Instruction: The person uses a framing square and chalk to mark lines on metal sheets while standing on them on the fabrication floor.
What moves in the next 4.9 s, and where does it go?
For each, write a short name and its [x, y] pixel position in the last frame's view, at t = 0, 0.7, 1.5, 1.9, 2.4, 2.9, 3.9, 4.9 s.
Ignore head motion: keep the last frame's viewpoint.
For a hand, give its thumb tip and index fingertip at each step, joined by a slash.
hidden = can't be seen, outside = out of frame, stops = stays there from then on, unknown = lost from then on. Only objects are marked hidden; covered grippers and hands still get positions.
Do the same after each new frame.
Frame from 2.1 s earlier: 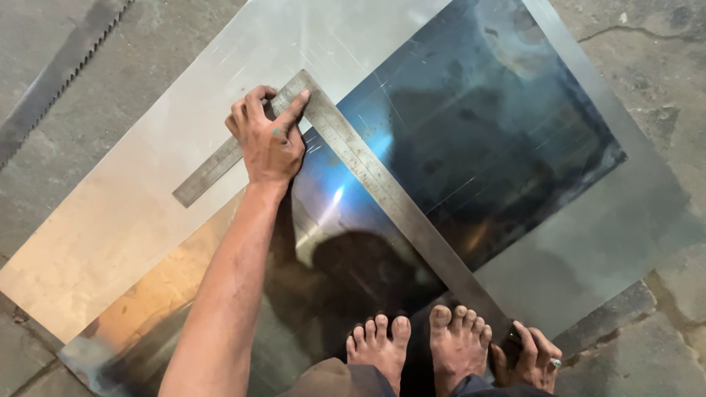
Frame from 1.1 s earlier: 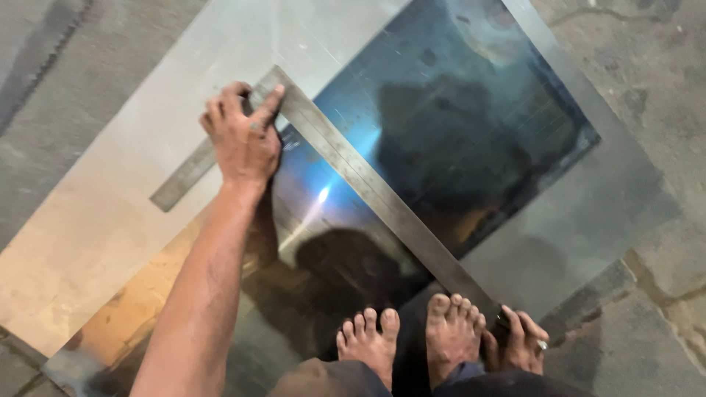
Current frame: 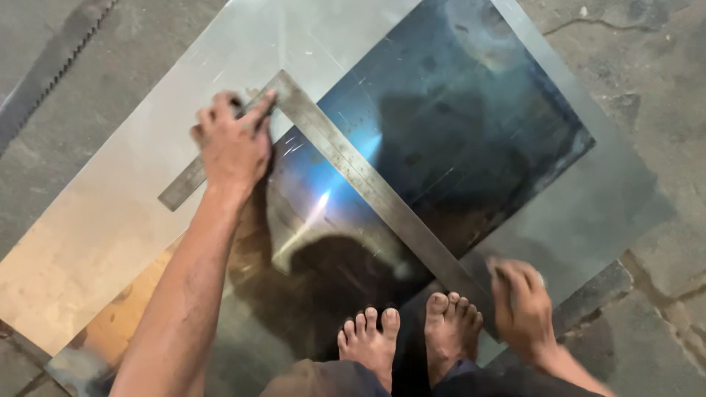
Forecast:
steel framing square: [353, 168] [357, 160] [360, 162] [362, 159] [358, 156] [339, 170] [210, 202] [202, 206]
small piece of chalk: hidden hidden hidden [528, 298] [494, 261] [453, 216] [243, 153] [210, 240]
left hand: [273, 120]/[272, 91] [275, 112]/[290, 83] [278, 111]/[297, 86] [320, 125]/[293, 86] [333, 136]/[289, 84] [308, 142]/[238, 66] [153, 279]/[129, 262] [152, 282]/[129, 263]
right hand: [496, 276]/[496, 260] [491, 324]/[515, 303] [492, 327]/[514, 303] [504, 312]/[523, 283] [360, 123]/[336, 99] [441, 242]/[459, 217] [243, 184]/[242, 144] [230, 250]/[216, 226]

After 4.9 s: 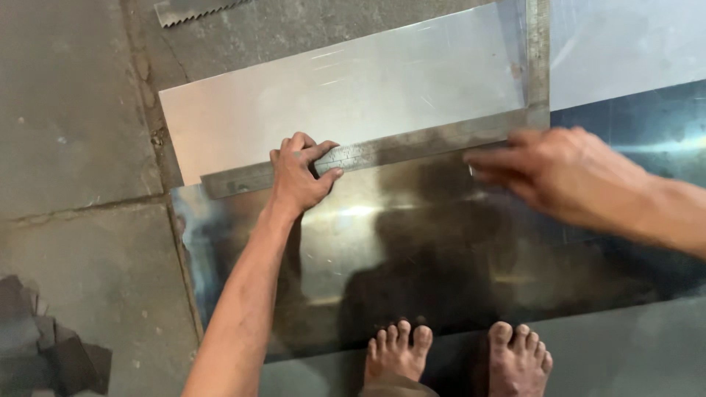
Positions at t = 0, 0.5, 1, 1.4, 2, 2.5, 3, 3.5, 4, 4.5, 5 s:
steel framing square: [436, 140] [422, 140] [423, 137] [424, 135] [423, 137] [419, 135] [425, 136] [423, 146] [460, 220] [464, 239] [467, 241]
small piece of chalk: [471, 170] [398, 162] [392, 162] [387, 163] [379, 167] [381, 162] [374, 168] [434, 207] [505, 253] [521, 215] [530, 220]
left hand: [341, 175]/[334, 149] [341, 171]/[337, 145] [342, 169]/[336, 143] [341, 169]/[338, 146] [341, 171]/[336, 146] [341, 169]/[336, 144] [341, 170]/[336, 146] [343, 175]/[335, 150] [358, 247]/[349, 222] [368, 266]/[360, 237] [370, 271]/[357, 244]
right hand: [497, 188]/[479, 162] [401, 169]/[401, 159] [391, 191]/[398, 185] [391, 167]/[391, 159] [385, 177]/[384, 168] [383, 168]/[384, 161] [377, 177]/[377, 170] [394, 277]/[396, 270] [506, 285]/[516, 234] [505, 240]/[529, 209] [510, 246]/[538, 215]

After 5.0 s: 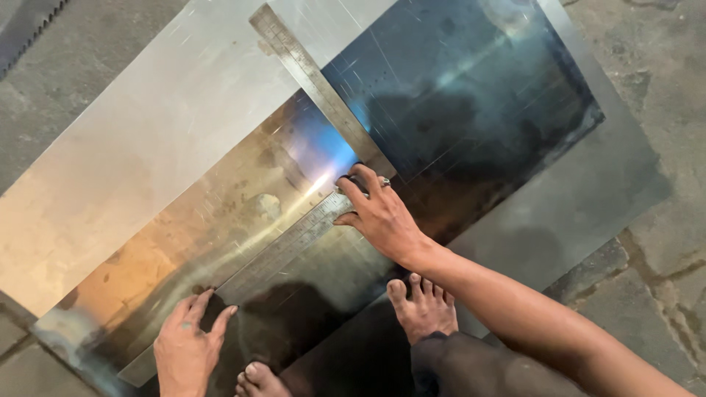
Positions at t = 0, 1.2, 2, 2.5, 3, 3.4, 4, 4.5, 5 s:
steel framing square: [303, 234] [284, 245] [286, 241] [282, 237] [280, 244] [279, 245] [282, 242] [292, 217] [230, 218]
small piece of chalk: [339, 189] [274, 276] [268, 278] [266, 279] [264, 281] [255, 291] [258, 285] [288, 332] [361, 342]
left hand: [232, 308]/[209, 290] [228, 308]/[197, 296] [230, 307]/[200, 294] [228, 307]/[199, 294] [228, 308]/[198, 297] [228, 310]/[198, 299] [228, 307]/[198, 295] [215, 312]/[199, 290] [274, 306]/[275, 298]
right hand: [336, 221]/[341, 181] [280, 278]/[273, 273] [277, 282]/[269, 276] [299, 298]/[305, 296] [268, 288]/[263, 281] [266, 300]/[258, 291] [263, 291]/[259, 284] [278, 370]/[306, 343] [349, 343]/[350, 308]

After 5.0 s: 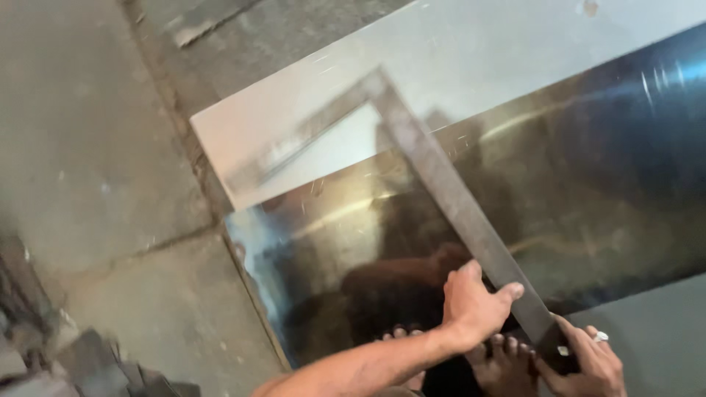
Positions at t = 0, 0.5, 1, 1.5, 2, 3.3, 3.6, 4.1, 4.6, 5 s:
steel framing square: [439, 176] [430, 198] [427, 192] [425, 186] [424, 190] [431, 179] [437, 188] stops
left hand: [521, 283]/[503, 274] [371, 123]/[381, 102] [371, 128]/[403, 109] [370, 129]/[404, 111] [368, 130]/[400, 106] [420, 168]/[396, 98] [382, 120]/[404, 99] [380, 121]/[408, 102] stops
right hand: [535, 346]/[556, 311] [512, 396]/[549, 382] outside/[524, 390] outside/[525, 388] outside/[530, 393] [518, 341]/[491, 286] [527, 382]/[547, 360] [500, 396]/[536, 390] outside/[535, 389] outside/[538, 390]

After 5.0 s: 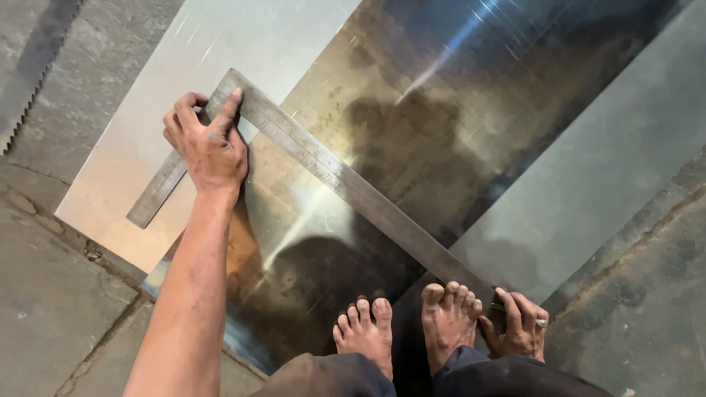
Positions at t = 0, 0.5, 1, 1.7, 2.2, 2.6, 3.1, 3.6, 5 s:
steel framing square: [318, 160] [316, 169] [306, 154] [315, 157] [320, 158] [319, 152] [314, 151] [313, 155] [331, 156]
left hand: [226, 125]/[240, 95] [285, 156]/[229, 96] [293, 155]/[232, 101] [247, 128]/[235, 96] [228, 123]/[238, 93] [232, 124]/[243, 92] [229, 123]/[245, 93] [285, 145]/[238, 96] [243, 105]/[242, 85]
right hand: [480, 315]/[501, 291] [413, 217]/[404, 192] [330, 145]/[306, 113] [482, 262]/[479, 245] [485, 313]/[506, 290] [484, 313]/[506, 290] [485, 311]/[505, 286] [498, 272]/[497, 250] [493, 308]/[513, 285]

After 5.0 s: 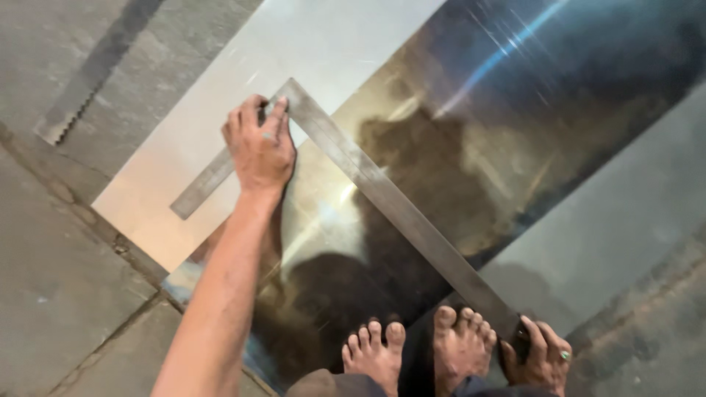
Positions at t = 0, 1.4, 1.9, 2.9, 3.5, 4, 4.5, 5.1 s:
steel framing square: [362, 172] [362, 167] [354, 158] [234, 116] [233, 207] [215, 226] [206, 230] [198, 228]
small piece of chalk: hidden hidden hidden [290, 316] [253, 175] [245, 162] [194, 280] hidden
left hand: [286, 117]/[288, 98] [333, 154]/[294, 97] [335, 150]/[288, 96] [236, 291]/[216, 271] [180, 278]/[159, 254] [180, 283]/[155, 267] [174, 284]/[155, 264] [171, 283]/[152, 262]
right hand: [504, 339]/[527, 318] [525, 302]/[533, 283] [400, 184]/[372, 142] [300, 314]/[297, 290] [261, 191]/[253, 155] [249, 209]/[234, 181] [202, 284]/[197, 271] [212, 259]/[217, 245]

